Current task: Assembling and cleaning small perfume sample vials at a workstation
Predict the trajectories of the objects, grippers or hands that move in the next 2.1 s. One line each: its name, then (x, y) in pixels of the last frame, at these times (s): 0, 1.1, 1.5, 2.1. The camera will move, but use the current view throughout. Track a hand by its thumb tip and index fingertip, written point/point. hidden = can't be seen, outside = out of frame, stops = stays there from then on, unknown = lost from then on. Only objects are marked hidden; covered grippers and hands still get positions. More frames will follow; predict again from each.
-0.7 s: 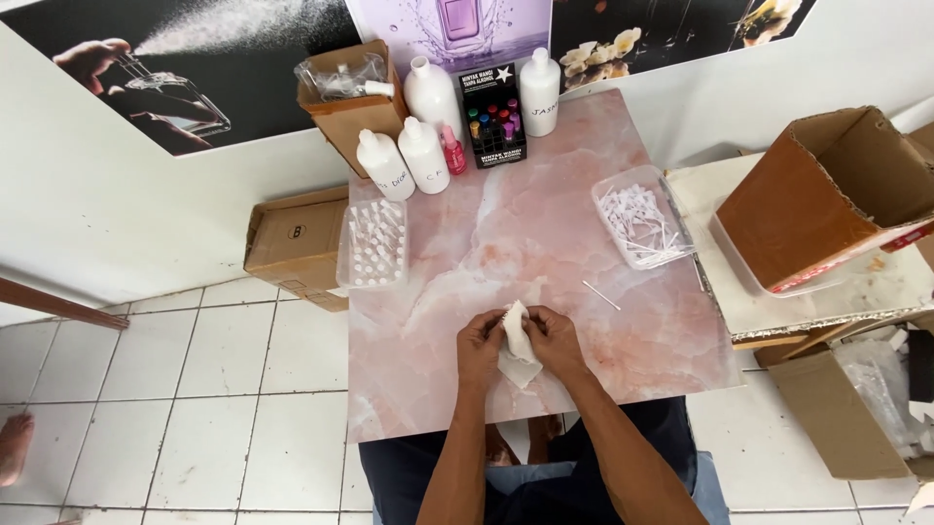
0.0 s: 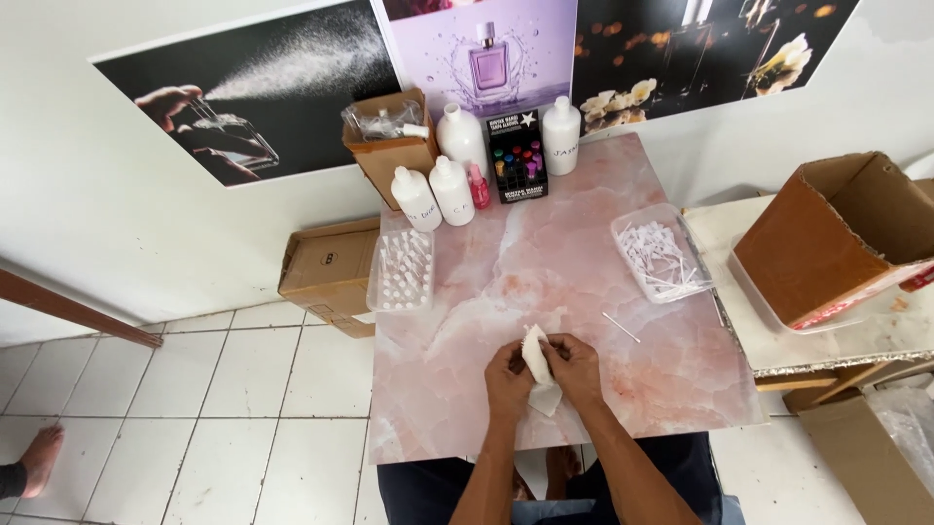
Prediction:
left hand: (541, 355)/(529, 343) (521, 356)/(528, 344) (525, 355)/(532, 349) (527, 348)/(530, 346)
right hand: (540, 339)/(538, 339) (539, 359)/(527, 343) stops

